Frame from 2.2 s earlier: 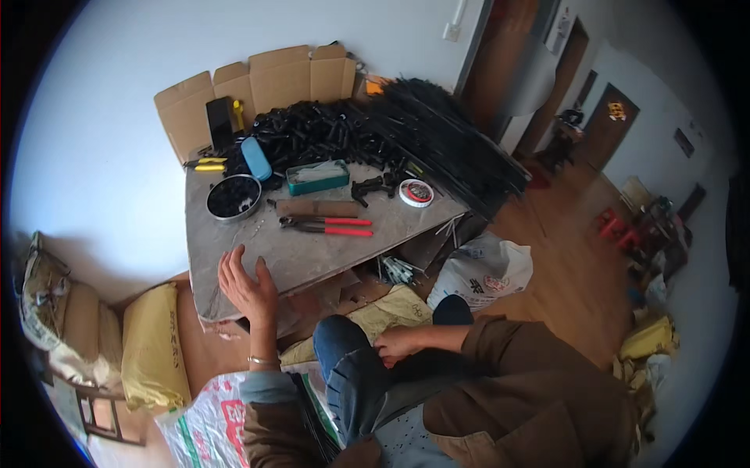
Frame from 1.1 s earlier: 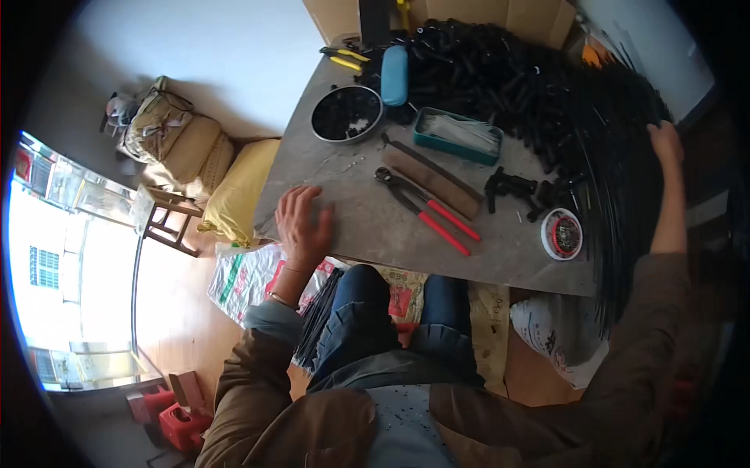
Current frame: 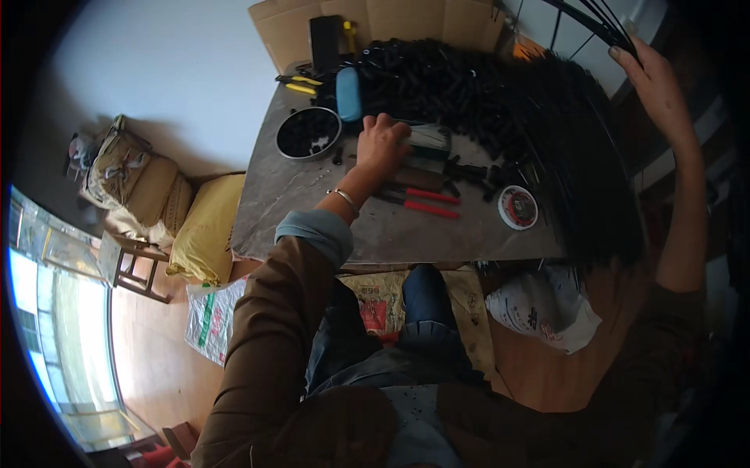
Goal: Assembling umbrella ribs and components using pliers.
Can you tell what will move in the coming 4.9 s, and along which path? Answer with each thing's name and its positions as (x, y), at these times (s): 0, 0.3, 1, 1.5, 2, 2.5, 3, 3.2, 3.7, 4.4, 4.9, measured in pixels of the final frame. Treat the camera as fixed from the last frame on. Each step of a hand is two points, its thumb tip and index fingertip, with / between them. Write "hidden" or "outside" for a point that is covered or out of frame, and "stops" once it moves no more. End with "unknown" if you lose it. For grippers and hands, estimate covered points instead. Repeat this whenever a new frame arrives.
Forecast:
bundle of black umbrella ribs: (615, 37) (600, 62) (372, 116) (297, 141) (277, 161) (313, 154) (362, 169) (340, 175) (319, 207) (279, 241) (314, 285)
red-handled pliers: (416, 200) (416, 200) (416, 200) (416, 200) (416, 200) (416, 200) (417, 196) (418, 194) (418, 190) (439, 190) (443, 198)
teal tray of wires: (422, 143) (451, 138) (462, 144) stops
left hand: (408, 150)/(410, 133) (435, 146)/(433, 128) (366, 48)/(385, 94) (296, 71)/(321, 94) (283, 76)/(316, 82) (315, 79)/(341, 83) (349, 116)/(374, 110) (335, 136)/(354, 125) (317, 169)/(338, 147) (278, 214)/(306, 190) (314, 301)/(354, 289)
right hand: (616, 48)/(617, 55) (596, 73)/(598, 82) (402, 217)/(408, 214) (326, 195)/(330, 186) (562, 123)/(573, 125) (599, 107)/(602, 120) (388, 184)/(392, 169) (372, 226)/(376, 205) (423, 199)/(427, 182) (454, 200)/(452, 183) (327, 279)/(314, 214)

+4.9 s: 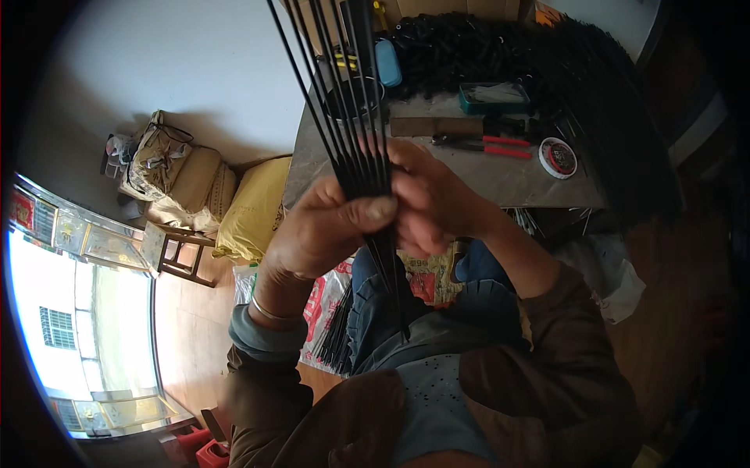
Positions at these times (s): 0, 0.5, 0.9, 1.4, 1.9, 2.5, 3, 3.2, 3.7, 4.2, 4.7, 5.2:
bundle of black umbrella ribs: (373, 205) (432, 185) (433, 185) (432, 180) (418, 161) (419, 156) (420, 159) stops
left hand: (377, 201)/(414, 193) (439, 208)/(452, 205) (450, 210)/(457, 199) (442, 224)/(447, 165) (439, 147)/(448, 128) (439, 135)/(454, 131) (439, 136)/(454, 130) (439, 133)/(456, 125) (436, 131)/(453, 124) (448, 141)/(459, 128) (454, 145)/(459, 131) (447, 140)/(455, 127)
right hand: (382, 211)/(369, 147) (454, 125)/(432, 94) (432, 112)/(408, 112) (419, 181)/(405, 181) (418, 173)/(404, 152) (498, 92)/(502, 93) (469, 99)/(467, 96) (465, 121)/(459, 115) stops

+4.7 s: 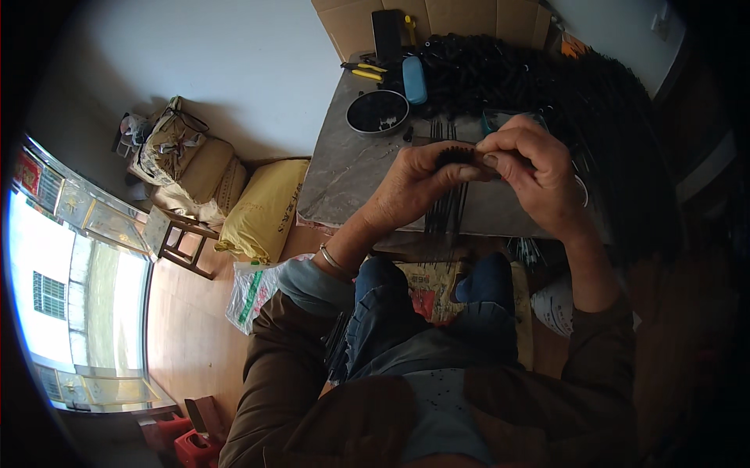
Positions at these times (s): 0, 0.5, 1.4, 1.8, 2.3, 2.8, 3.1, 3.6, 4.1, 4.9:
thin metal wire: (476, 152) (472, 149) (473, 151) (470, 151) hidden hidden hidden hidden hidden (439, 147)
left hand: (476, 174)/(482, 159) (470, 168)/(478, 155) (472, 168)/(480, 157) (471, 173)/(480, 160) (474, 192)/(473, 164) (465, 193)/(462, 157) (464, 189)/(459, 155) (467, 194)/(457, 162) (467, 192)/(451, 177) (459, 235)/(458, 178)
right hand: (495, 155)/(487, 149) (493, 155)/(485, 148) (491, 149)/(485, 145) (483, 155)/(480, 150) (472, 161)/(472, 151) (461, 160)/(466, 150) (456, 158)/(462, 148) (456, 161)/(463, 151) (448, 169)/(459, 149) (445, 139)/(448, 136)

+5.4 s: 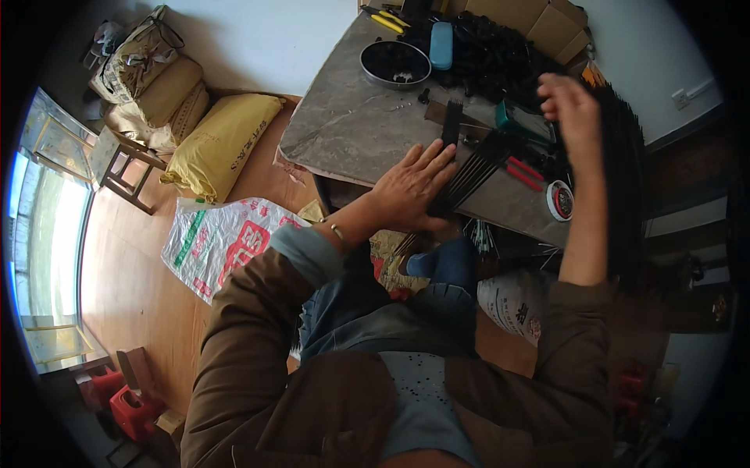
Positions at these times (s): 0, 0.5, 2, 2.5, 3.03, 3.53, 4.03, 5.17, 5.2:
bundle of black umbrella ribs: (448, 193) (440, 183) hidden hidden (442, 176) stops
right hand: (543, 86)/(531, 81) (530, 113)/(529, 112) (477, 120)/(474, 115) (478, 119)/(474, 114) (478, 120)/(474, 113) (475, 112)/(474, 109) (470, 108)/(471, 108) (480, 109)/(483, 110) (480, 109)/(483, 110)

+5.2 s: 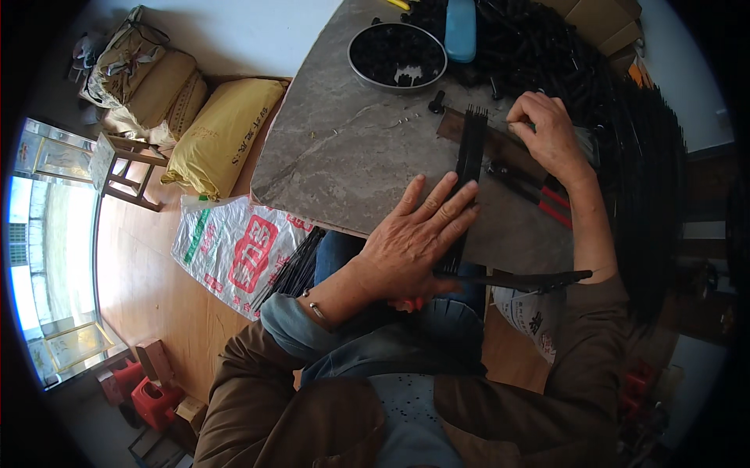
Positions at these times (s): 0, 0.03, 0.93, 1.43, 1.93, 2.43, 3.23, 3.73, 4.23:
thin metal wire: hidden hidden (546, 273) (556, 274) (556, 281) (541, 244) (492, 266) (517, 253) (521, 255)
thin metal wire: (502, 126) (501, 126) (492, 124) (493, 106) (493, 88) (487, 102) (476, 127) (475, 123) (473, 120)
left hand: (445, 289)/(477, 208) (447, 289)/(478, 206) (452, 284)/(477, 206) (454, 282)/(479, 205) (445, 280)/(477, 202) (458, 282)/(475, 204) (444, 298)/(470, 224) (447, 296)/(469, 223) (449, 294)/(470, 223)
right hand: (515, 120)/(519, 122) (514, 120)/(519, 121) (506, 120)/(507, 123) (503, 117)/(484, 101) (503, 112)/(477, 102) (511, 121)/(509, 115) (578, 131)/(581, 134) (511, 126)/(506, 122) (510, 129)/(507, 125)

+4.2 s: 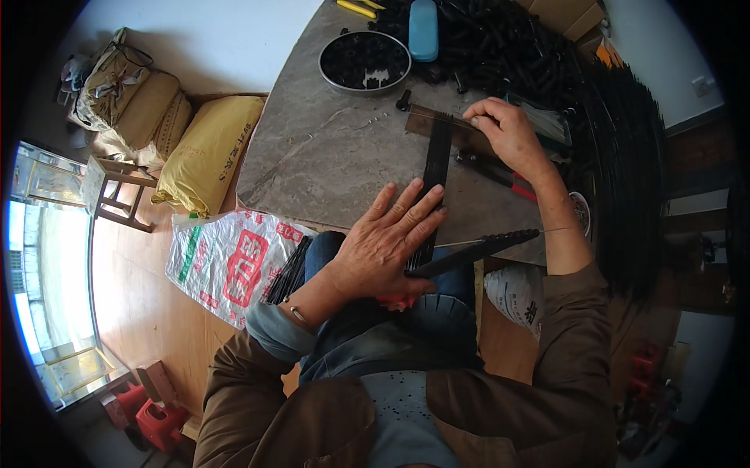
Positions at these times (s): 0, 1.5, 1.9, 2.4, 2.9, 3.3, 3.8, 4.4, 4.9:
bundle of black umbrella ribs: (429, 216) (430, 215) (431, 215) (431, 215) (432, 215) (434, 216) (255, 288) (368, 365) (480, 219)
thin metal wire: (498, 236) (509, 238) (510, 236) (512, 232) (513, 228) hidden hidden hidden hidden
right hand: (477, 119)/(474, 116) (467, 116)/(465, 113) (464, 113)/(465, 111) (475, 114)/(470, 105) (467, 113)/(461, 109) (434, 183)/(417, 164) (368, 368)/(350, 364) (402, 362)/(395, 350) (392, 302)/(392, 282)

